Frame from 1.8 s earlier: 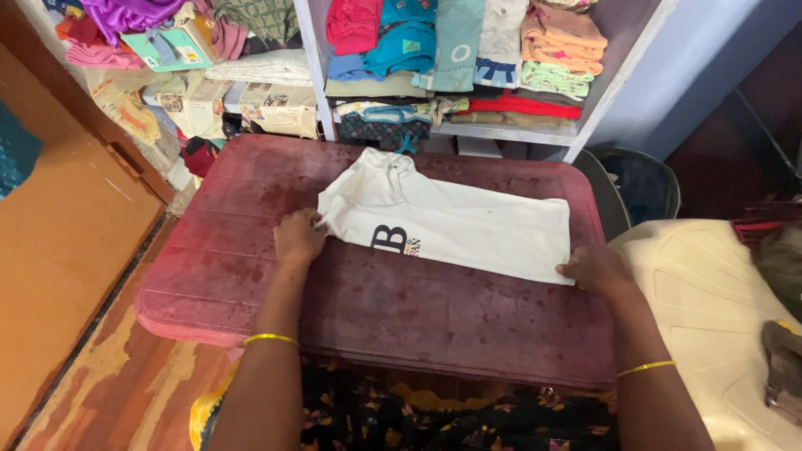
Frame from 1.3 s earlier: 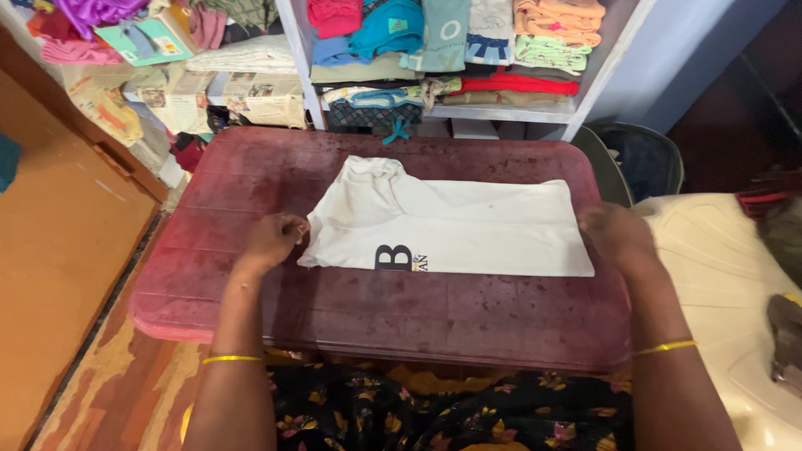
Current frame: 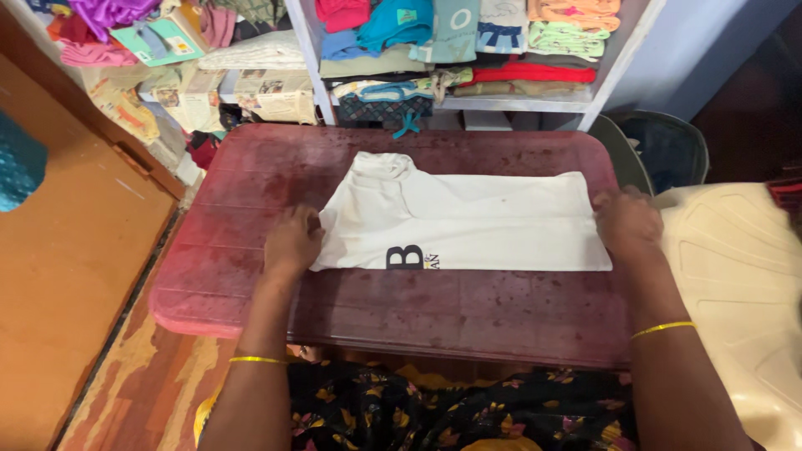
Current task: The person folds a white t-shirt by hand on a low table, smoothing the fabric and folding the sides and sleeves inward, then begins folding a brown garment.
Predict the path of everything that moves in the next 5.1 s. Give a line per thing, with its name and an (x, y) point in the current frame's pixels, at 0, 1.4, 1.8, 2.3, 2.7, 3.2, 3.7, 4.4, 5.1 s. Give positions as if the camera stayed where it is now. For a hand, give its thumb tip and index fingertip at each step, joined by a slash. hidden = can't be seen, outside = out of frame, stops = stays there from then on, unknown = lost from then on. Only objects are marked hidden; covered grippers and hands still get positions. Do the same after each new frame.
left hand: (323, 233)/(315, 215) (344, 193)/(336, 173) (347, 187)/(340, 175) (397, 248)/(399, 239) (331, 243)/(334, 225) (320, 255)/(323, 240) (318, 266)/(327, 258) (416, 251)/(419, 214) (436, 260)/(425, 220)
right hand: (596, 212)/(597, 205) (564, 196)/(561, 182) (560, 197)/(559, 187) (549, 205)/(546, 195) (479, 243)/(471, 231) (428, 278)/(418, 266) (449, 289)/(433, 269) (476, 256)/(463, 237) (454, 263)/(466, 220)

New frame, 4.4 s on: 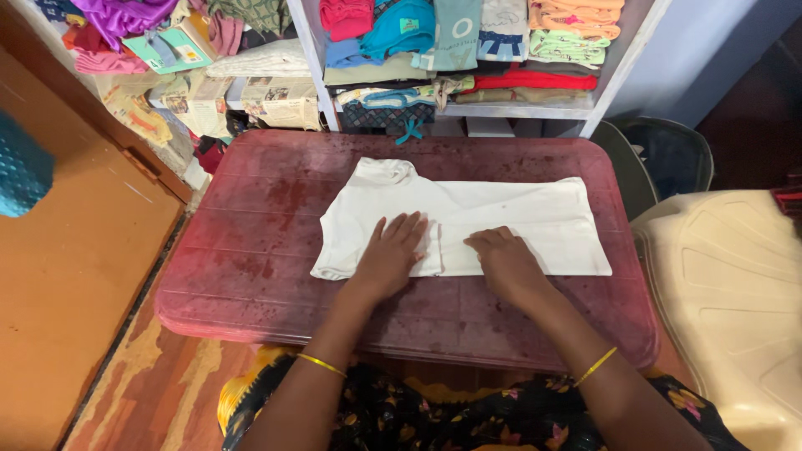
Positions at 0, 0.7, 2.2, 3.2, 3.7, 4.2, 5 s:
white printed t-shirt: (454, 225) (453, 224) (424, 231) (399, 238) (414, 238) (437, 248) (447, 249)
left hand: (421, 256)/(424, 219) (442, 265)/(430, 224) (320, 192)/(319, 179) (365, 207)/(316, 175) (352, 199)/(349, 185) (345, 222)/(355, 209) (333, 258)/(359, 234)
right hand: (481, 261)/(468, 241) (459, 267)/(471, 225) (412, 215)/(398, 197) (378, 206)/(354, 187) (416, 207)/(404, 187) (549, 217)/(542, 206) (601, 218)/(606, 216)

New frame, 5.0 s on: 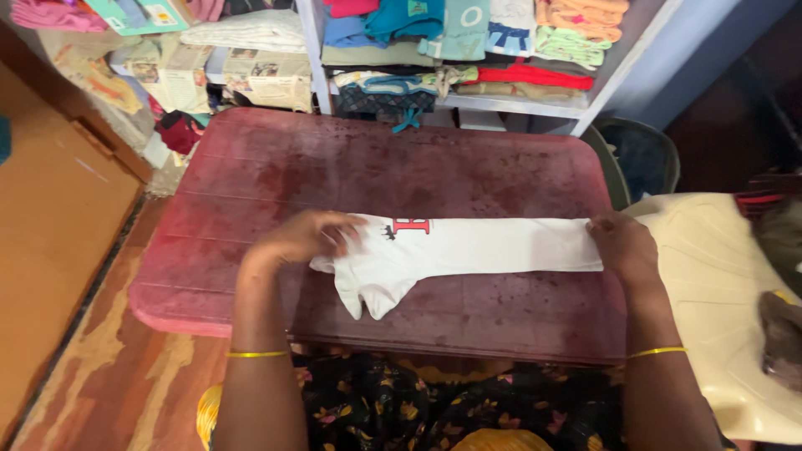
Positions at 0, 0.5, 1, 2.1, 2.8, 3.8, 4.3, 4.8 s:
left hand: (332, 253)/(361, 229) (312, 230)/(320, 224) (371, 246)/(378, 236) (365, 225)/(372, 235) (364, 252)/(370, 224) (349, 227)/(350, 214) (438, 273)/(433, 233) (436, 269)/(430, 231)
right hand: (595, 224)/(599, 222) (586, 231)/(597, 229) (612, 223)/(598, 224) (399, 346)/(382, 296) (451, 276)/(443, 250) (467, 277)/(448, 261) (557, 233)/(553, 216) (575, 260)/(598, 249)

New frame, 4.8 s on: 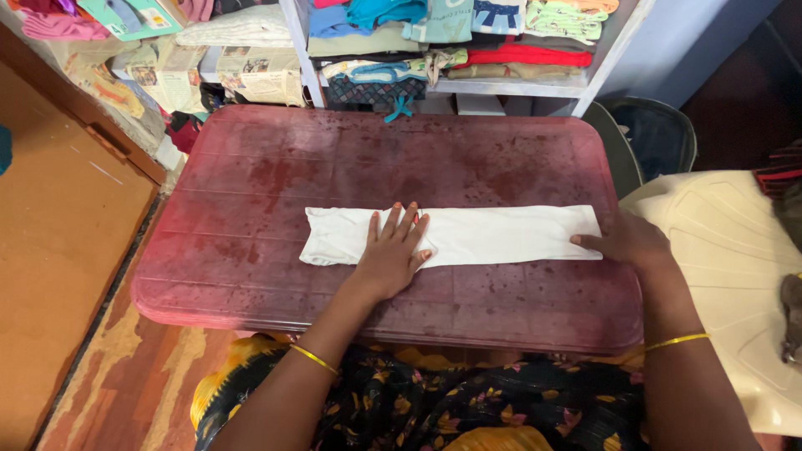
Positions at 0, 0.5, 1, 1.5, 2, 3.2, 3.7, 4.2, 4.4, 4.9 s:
white printed t-shirt: (449, 236) (423, 236) (410, 234) (411, 233) (409, 242) (420, 241) (419, 242) (419, 239) (419, 240) (445, 235)
left hand: (430, 253)/(423, 215) (430, 223)/(457, 223) (436, 225)/(454, 217) (425, 229)/(439, 228) (351, 195)/(358, 188) (399, 212)/(413, 214) (397, 212)/(411, 212) (386, 206)/(399, 206) (365, 195)/(377, 191) (383, 198)/(421, 209)
right hand: (576, 240)/(601, 228) (530, 223)/(535, 208) (520, 238)/(510, 229) (516, 236)/(508, 236) (479, 244)/(465, 222) (489, 231)/(496, 213) (458, 246)/(458, 234) (504, 221)/(520, 224) (500, 232)/(512, 231) (485, 214)/(482, 200)

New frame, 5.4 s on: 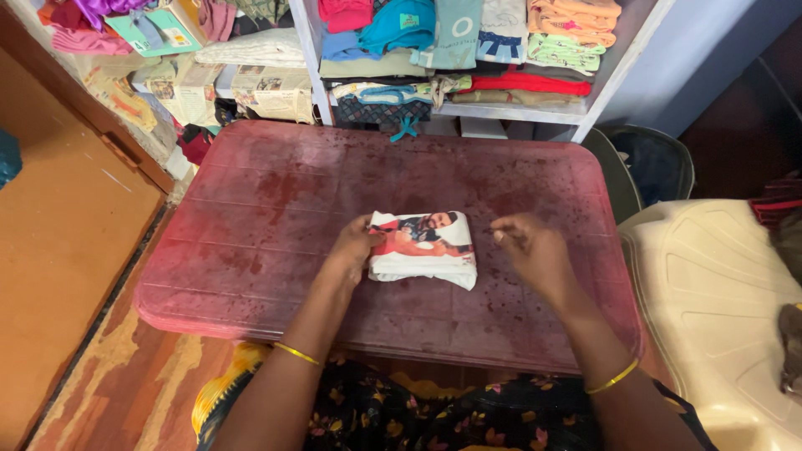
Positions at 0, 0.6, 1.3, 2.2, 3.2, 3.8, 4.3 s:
left hand: (385, 235)/(389, 219) (368, 225)/(355, 206) (386, 240)/(372, 209) (366, 268)/(369, 257) (412, 261)/(405, 226) (371, 210)/(376, 202) (400, 244)/(403, 253)
right hand: (499, 235)/(498, 223) (461, 250)/(462, 218) (444, 262)/(445, 219) (437, 274)/(432, 264) (434, 271)/(444, 225) (461, 245)/(474, 236) (431, 220)/(441, 217)

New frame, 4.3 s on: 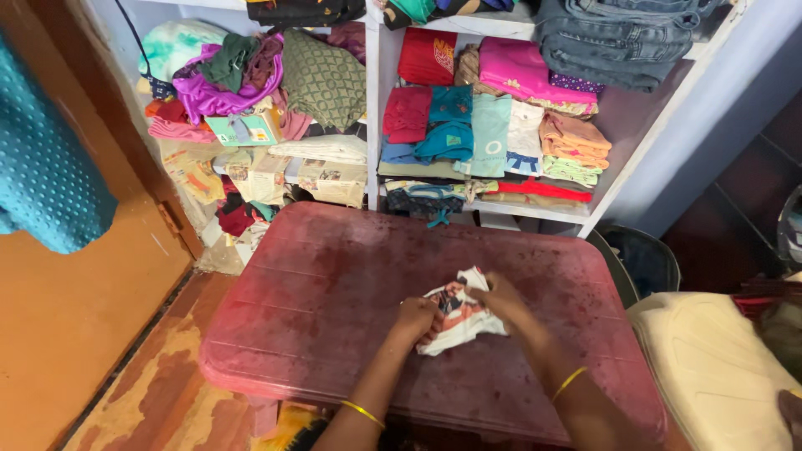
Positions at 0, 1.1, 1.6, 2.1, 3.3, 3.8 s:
white printed t-shirt: (460, 314) (422, 293) (448, 288) (444, 292) (477, 270) (481, 270)
left hand: (435, 311)/(438, 319) (380, 268)/(437, 247) (400, 265)/(449, 257) (429, 274)/(441, 258) (435, 275)/(434, 262) (405, 261)/(433, 265)
right hand: (467, 290)/(473, 288) (448, 257)/(458, 238) (465, 250)/(465, 246) (473, 272)/(474, 243) (536, 251)/(517, 255) (507, 266)/(514, 227)

